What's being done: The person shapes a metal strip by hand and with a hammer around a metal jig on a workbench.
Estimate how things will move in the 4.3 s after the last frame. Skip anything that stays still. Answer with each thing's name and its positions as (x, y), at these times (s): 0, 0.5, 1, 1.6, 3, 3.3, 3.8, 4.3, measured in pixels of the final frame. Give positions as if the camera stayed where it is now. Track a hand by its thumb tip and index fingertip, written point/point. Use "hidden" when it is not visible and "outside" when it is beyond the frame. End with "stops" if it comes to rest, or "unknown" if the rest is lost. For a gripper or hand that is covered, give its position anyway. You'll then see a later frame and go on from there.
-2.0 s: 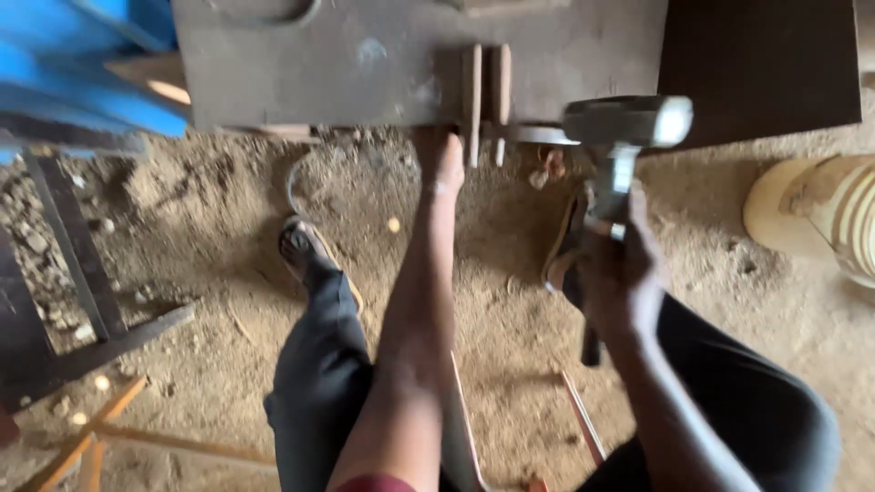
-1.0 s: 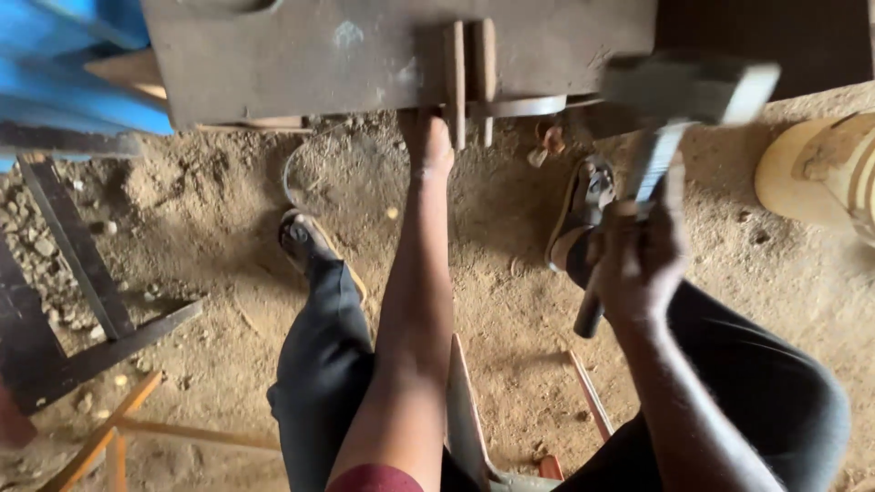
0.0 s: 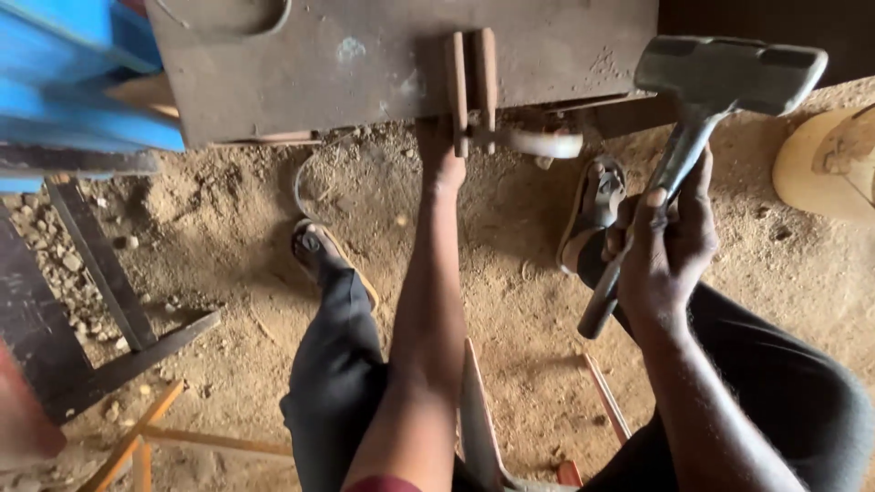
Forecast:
steel hammer: (688, 139) (662, 151) (687, 160) (598, 168) (599, 159) (595, 166) (637, 134) (630, 68)
flat metal strip with hooked end: (537, 142) (533, 111) (541, 113) (522, 135) (526, 132) (518, 132) (530, 105) (524, 231)
left hand: (446, 106)/(448, 97) (465, 107)/(470, 107) (467, 105)/(472, 104) (465, 121)/(471, 116) (496, 117)/(507, 123) (506, 113)/(518, 116) (522, 111)/(538, 117) (502, 204)/(528, 239)
right hand: (648, 191)/(696, 136) (639, 199)/(670, 144) (645, 201)/(687, 155) (597, 213)/(623, 168) (605, 207)/(641, 158) (604, 219)/(626, 170) (628, 190)/(646, 136) (629, 106)/(635, 43)

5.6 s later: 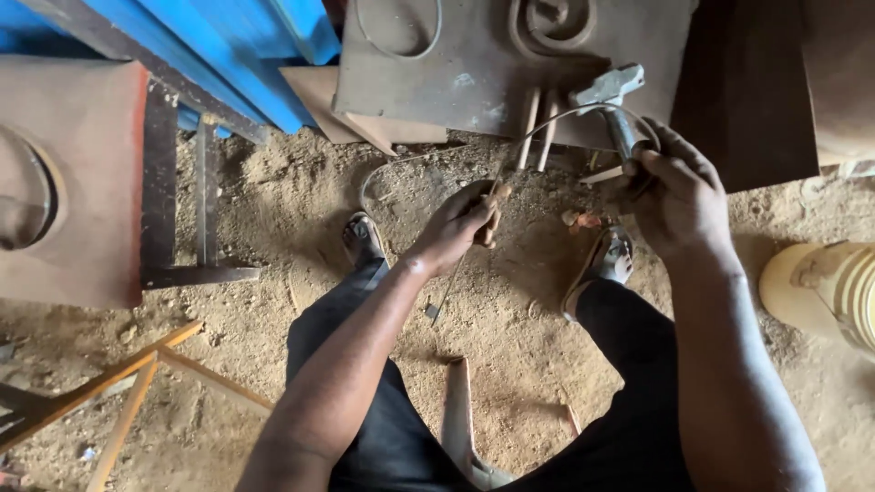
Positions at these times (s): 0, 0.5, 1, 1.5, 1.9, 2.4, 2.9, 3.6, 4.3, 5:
steel hammer: (621, 131) (621, 131) (621, 131) (621, 131) (622, 142) (639, 119) (647, 169) (605, 168) (590, 173) (659, 151)
flat metal strip with hooked end: (554, 119) (551, 114) (544, 104) (556, 140) (516, 181) (545, 160) (546, 158) (557, 167) stops
left hand: (491, 201)/(509, 192) (486, 192)/(503, 175) (483, 184)/(501, 170) (494, 186)/(500, 195) (498, 182)/(488, 200) (508, 153)/(505, 164) (503, 144)/(505, 155) (493, 151)/(497, 154) (488, 150)/(490, 149) (496, 156)/(501, 158)
right hand: (646, 151)/(637, 116) (643, 157)/(637, 128) (653, 170)/(647, 119) (649, 186)/(643, 178) (628, 202)/(637, 197) (641, 194)/(642, 195) (635, 242)/(639, 239) (602, 244)/(603, 236) (600, 239)/(601, 242) (625, 240)/(623, 241)

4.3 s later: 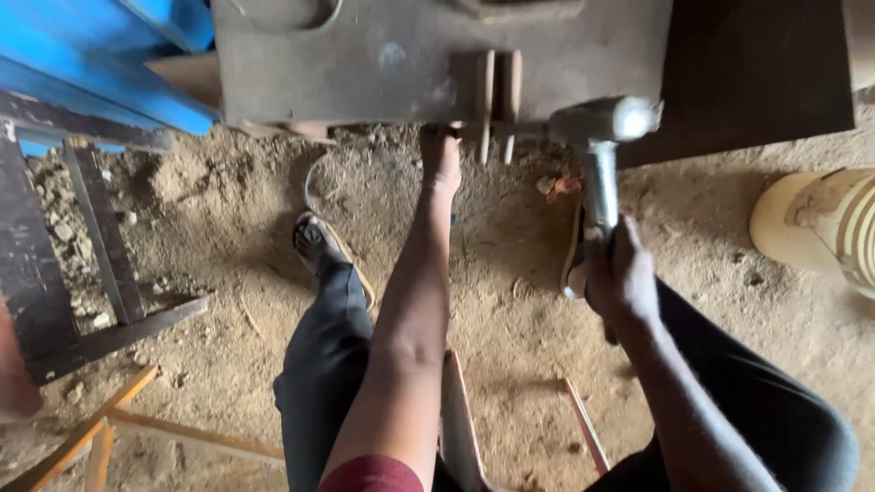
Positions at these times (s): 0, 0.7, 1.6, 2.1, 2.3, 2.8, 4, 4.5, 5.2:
steel hammer: (602, 178) (712, 156) (698, 184) (621, 168) (708, 149) (628, 177) (648, 163) (723, 169) (668, 173)
flat metal strip with hooked end: (526, 131) (530, 122) (531, 133) (526, 148) (535, 150) (516, 141) (522, 139) (520, 134) (535, 145)
left hand: (450, 113)/(452, 111) (460, 118)/(467, 120) (491, 131)/(500, 134) (505, 133)/(516, 134) (515, 129)/(526, 136) (504, 142)/(506, 133) (499, 132)/(491, 122) (508, 135)/(500, 129) (519, 129)/(530, 125)
right hand: (606, 229)/(607, 228) (643, 235)/(638, 231) (623, 239)/(623, 232) (608, 231)/(604, 233) (644, 229)/(630, 232) (597, 234)/(600, 238) (607, 233)/(606, 218) (630, 232)/(627, 213) (604, 223)/(610, 217)

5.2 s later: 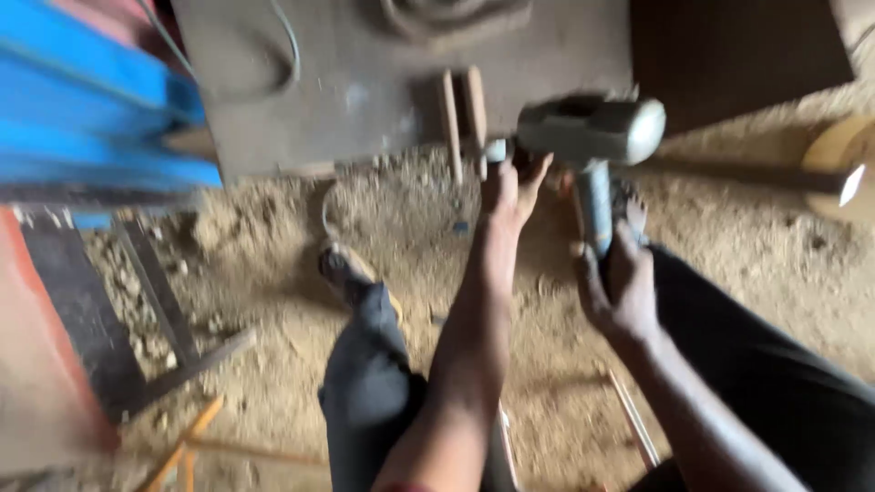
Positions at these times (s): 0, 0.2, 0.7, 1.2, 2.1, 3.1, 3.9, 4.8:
steel hammer: (593, 191) (545, 201) (548, 131) (546, 98) hidden hidden (586, 95) (586, 95)
flat metal strip with hooked end: (526, 153) (576, 153) (553, 234) (465, 298) (405, 193) (446, 144) outside (645, 7)
S-shaped metal scroll: hidden hidden hidden hidden outside outside (420, 23) outside
left hand: (508, 140)/(519, 135) (511, 132)/(520, 125) (529, 214)/(540, 212) (441, 263)/(453, 258) (38, 417)/(4, 410) (31, 405)/outside (292, 100)/(319, 103) outside
right hand: (570, 235)/(579, 227) (554, 238)/(576, 236) (576, 200)/(584, 155) (570, 157)/(561, 138) (525, 275)/(525, 260) (577, 234)/(574, 223) (719, 171)/(723, 163) (706, 161)/(708, 158)

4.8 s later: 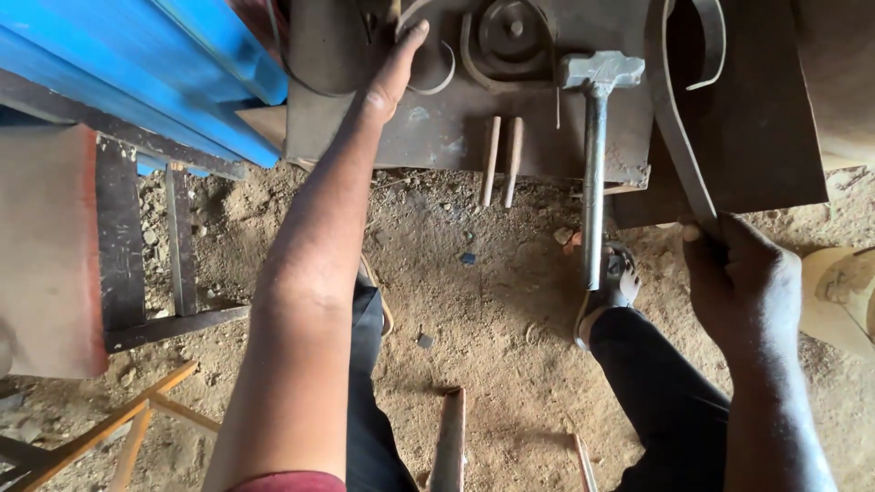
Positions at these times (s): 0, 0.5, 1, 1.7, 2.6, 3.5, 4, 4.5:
steel hammer: (596, 148) (596, 148) (596, 148) (613, 157) (625, 169) (617, 177) stops
flat metal strip with hooked end: (663, 96) (408, 228) (470, 109) (418, 30) (445, 13) outside (476, 25) (460, 39)
S-shaped metal scroll: (513, 4) (443, 4) (443, 4) (443, 4) (443, 4) outside (420, 28) (460, 127)
left hand: (419, 27)/(403, 1) (329, 159)/(365, 119) (414, 165)/(422, 156) (370, 124)/(378, 118) (414, 106)/(415, 94) (455, 89)/(456, 81) (402, 90)/(410, 102) (387, 123)/(370, 94)
right hand: (688, 230)/(691, 229) (550, 282)/(546, 270) (583, 233)/(584, 201) (593, 231)/(629, 188) (607, 91)/(616, 48) (588, 80)/(598, 39) (531, 149)/(536, 111) (500, 199)/(497, 175)

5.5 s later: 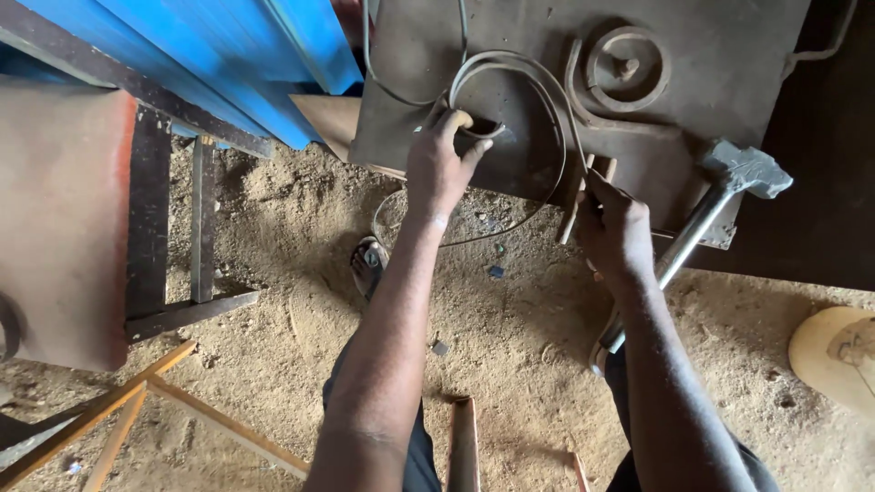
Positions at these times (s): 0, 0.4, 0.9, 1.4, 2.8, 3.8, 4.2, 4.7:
steel hammer: (697, 225) (697, 225) (697, 225) (697, 225) (697, 225) (738, 215) (826, 268) (699, 310)
flat metal strip with hooked end: (544, 71) (546, 79) (550, 76) (552, 78) (556, 83) (551, 257) (563, 274) (590, 219)
left hand: (489, 145)/(468, 127) (487, 141)/(468, 123) (489, 143)/(468, 125) (489, 145)/(468, 127) (470, 138)/(453, 86) (556, 217)/(550, 220) (557, 242)/(555, 243) (555, 204)/(553, 203)
right hand: (583, 196)/(580, 169) (585, 200)/(583, 167) (589, 202)/(586, 173) (590, 204)/(587, 174) (593, 202)/(586, 173) (673, 270)/(697, 263) (770, 323)/(774, 322) (668, 345)/(683, 314)

